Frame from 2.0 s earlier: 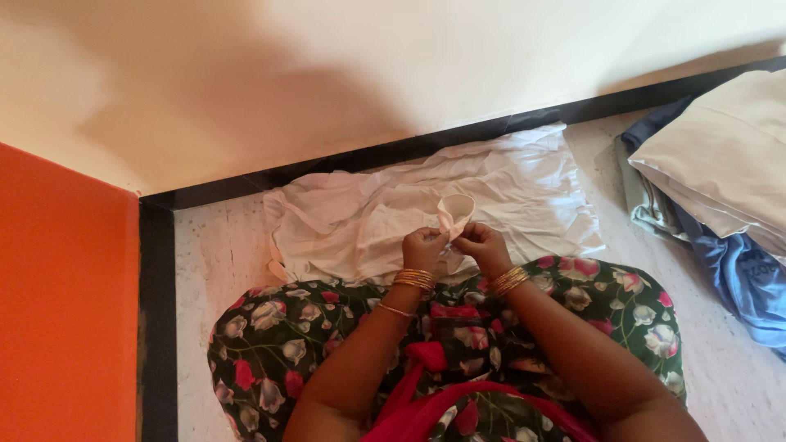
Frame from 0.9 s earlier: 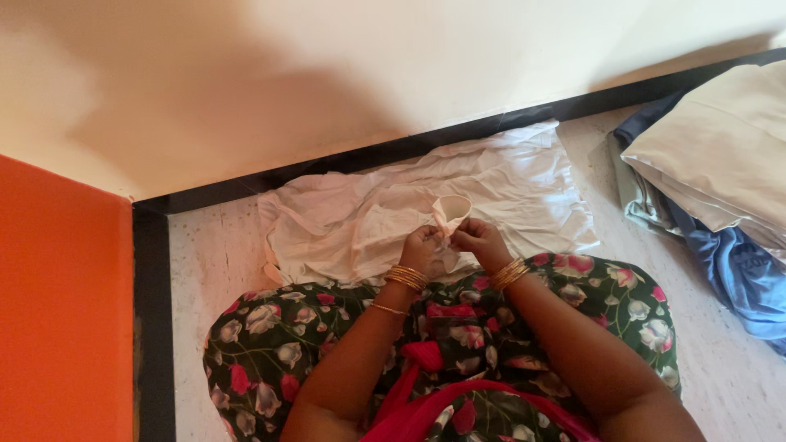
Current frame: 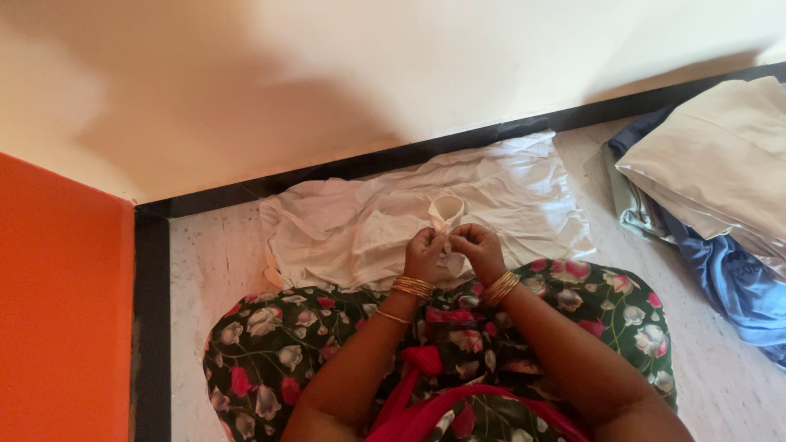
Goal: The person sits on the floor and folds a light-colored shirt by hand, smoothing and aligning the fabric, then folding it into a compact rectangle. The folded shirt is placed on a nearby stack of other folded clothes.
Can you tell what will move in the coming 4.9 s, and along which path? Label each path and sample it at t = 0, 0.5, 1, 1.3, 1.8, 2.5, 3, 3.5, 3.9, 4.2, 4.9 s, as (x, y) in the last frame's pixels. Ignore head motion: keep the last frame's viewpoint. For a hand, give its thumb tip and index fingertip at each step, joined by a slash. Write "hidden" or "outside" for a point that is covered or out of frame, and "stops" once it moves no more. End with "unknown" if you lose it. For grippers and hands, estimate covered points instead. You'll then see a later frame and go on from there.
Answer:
left hand: (443, 236)/(445, 242) (443, 236)/(442, 235) (436, 235)/(438, 238) (431, 231)/(433, 237) (435, 233)/(434, 234) (435, 231)/(439, 228) (439, 247)/(420, 227) (436, 253)/(428, 241) (439, 258)/(427, 240) (424, 276)/(407, 245) (422, 276)/(390, 254)
right hand: (453, 236)/(452, 234) (449, 241)/(462, 236) (454, 240)/(450, 237) (456, 237)/(450, 236) (459, 239)/(449, 232) (467, 223)/(467, 228) (556, 187)/(544, 184) (480, 208)/(492, 205) (517, 184)/(513, 182) (610, 172)/(628, 163) (593, 197)/(599, 179)

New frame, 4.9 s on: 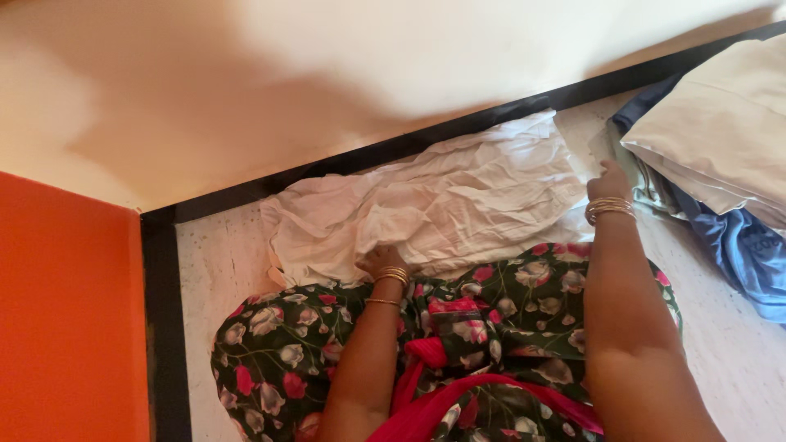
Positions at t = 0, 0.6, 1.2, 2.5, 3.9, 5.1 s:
left hand: (422, 269)/(389, 247) (361, 232)/(356, 240) (305, 205)/(298, 208) (359, 249)/(355, 241) (378, 227)/(372, 201) (385, 237)/(345, 232)
right hand: (596, 180)/(603, 161) (570, 200)/(571, 184) (522, 191)/(530, 174) (447, 246)/(439, 230) (484, 208)/(490, 186) (500, 202)/(540, 192)

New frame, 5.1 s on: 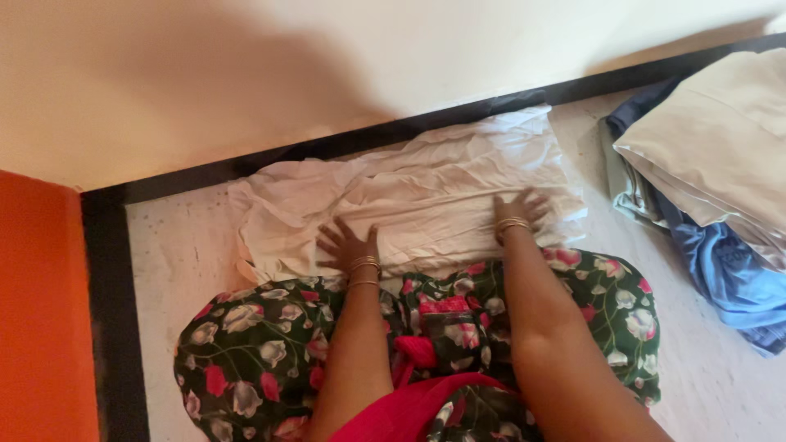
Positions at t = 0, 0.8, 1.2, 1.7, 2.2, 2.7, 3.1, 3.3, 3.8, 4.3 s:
left hand: (376, 226)/(334, 219) (314, 229)/(297, 225) (335, 235)/(328, 232) (312, 235)/(309, 238) (371, 272)/(361, 262) (343, 245)/(323, 237) (360, 250)/(344, 241) (359, 250)/(344, 244) (329, 244)/(320, 246) (308, 250)/(304, 253)
right hand: (494, 196)/(534, 187) (459, 209)/(495, 170) (460, 208)/(497, 170) (460, 207)/(498, 170) (462, 206)/(498, 175) (425, 237)/(432, 198) (390, 262)/(381, 249) (386, 269)/(371, 247) (391, 267)/(381, 258) (397, 265)/(401, 263)

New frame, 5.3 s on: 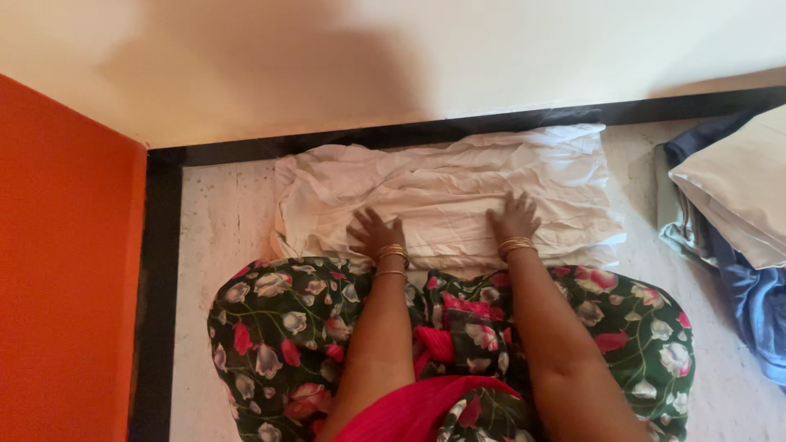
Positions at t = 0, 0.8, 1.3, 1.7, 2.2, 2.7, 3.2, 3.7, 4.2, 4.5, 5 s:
cream long-sleeved shirt: (447, 203) (450, 203) (449, 197) (451, 196) (446, 191) (459, 203) (458, 215) (448, 216) (451, 216) (458, 212) (446, 212)
left hand: (399, 218)/(365, 206) (425, 209)/(404, 204) (395, 158)/(403, 143) (402, 169)/(407, 165) (353, 176)/(358, 174) (319, 208)/(325, 202) (370, 231)/(348, 225) (412, 215)/(416, 173) (311, 203)/(292, 206) (302, 212)/(289, 208) (268, 177)/(261, 178)
right hand: (485, 212)/(509, 190) (541, 209)/(580, 198) (510, 180)/(519, 168) (492, 158)/(472, 160) (575, 111)/(577, 103) (604, 150)/(616, 149) (616, 206)/(653, 205) (474, 204)/(492, 179) (545, 196)/(590, 191) (521, 194)/(557, 172) (484, 202)/(498, 181)

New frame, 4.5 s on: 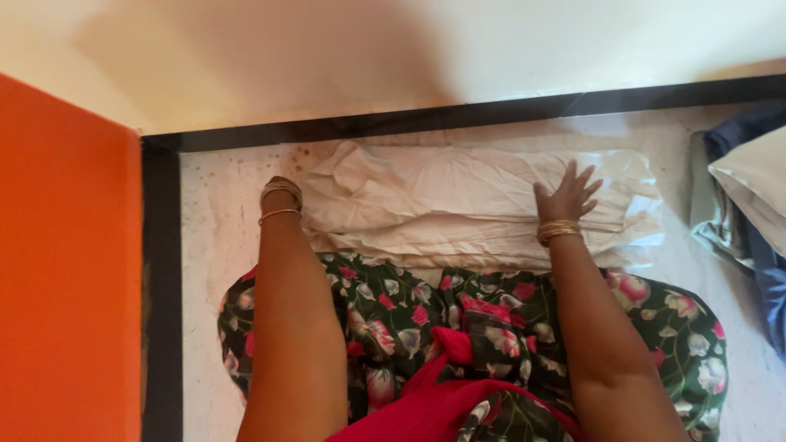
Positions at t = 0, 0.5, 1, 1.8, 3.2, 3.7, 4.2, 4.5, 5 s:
left hand: (303, 206)/(289, 202) (265, 171)/(258, 171) (275, 155)/(264, 156) (330, 167)/(318, 160) (377, 199)/(381, 198) (368, 190)/(370, 187) (372, 206)/(361, 184) (364, 210)/(359, 194) (347, 176)/(350, 175)
right hand: (535, 187)/(575, 163) (496, 196)/(512, 174) (491, 209)/(497, 190) (568, 178)/(573, 172) (655, 197)/(684, 195) (686, 230)/(677, 223) (609, 209)/(621, 184) (605, 234)/(613, 229) (609, 174)/(615, 174)

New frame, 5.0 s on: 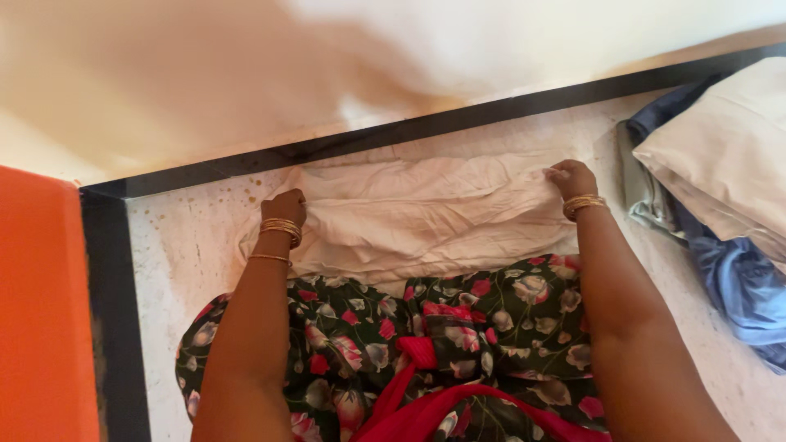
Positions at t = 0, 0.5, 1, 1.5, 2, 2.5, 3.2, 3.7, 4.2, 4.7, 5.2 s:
left hand: (298, 203)/(301, 202) (374, 198)/(367, 182) (469, 246)/(464, 227) (458, 233)/(456, 238) (465, 233)/(459, 245) (461, 236)/(461, 237) (471, 245)/(463, 242) (468, 245)/(467, 239) (464, 247)/(465, 239) (461, 249)/(464, 238) (457, 252)/(464, 240)
right hand: (546, 173)/(551, 173) (536, 172)/(533, 166) (487, 262)/(481, 256) (495, 241)/(490, 239) (476, 250)/(476, 250) (475, 251)/(473, 245) (475, 257)/(476, 246) (474, 255)/(476, 246) (471, 255)/(472, 246) (468, 255)/(470, 247) (473, 256)/(480, 232)

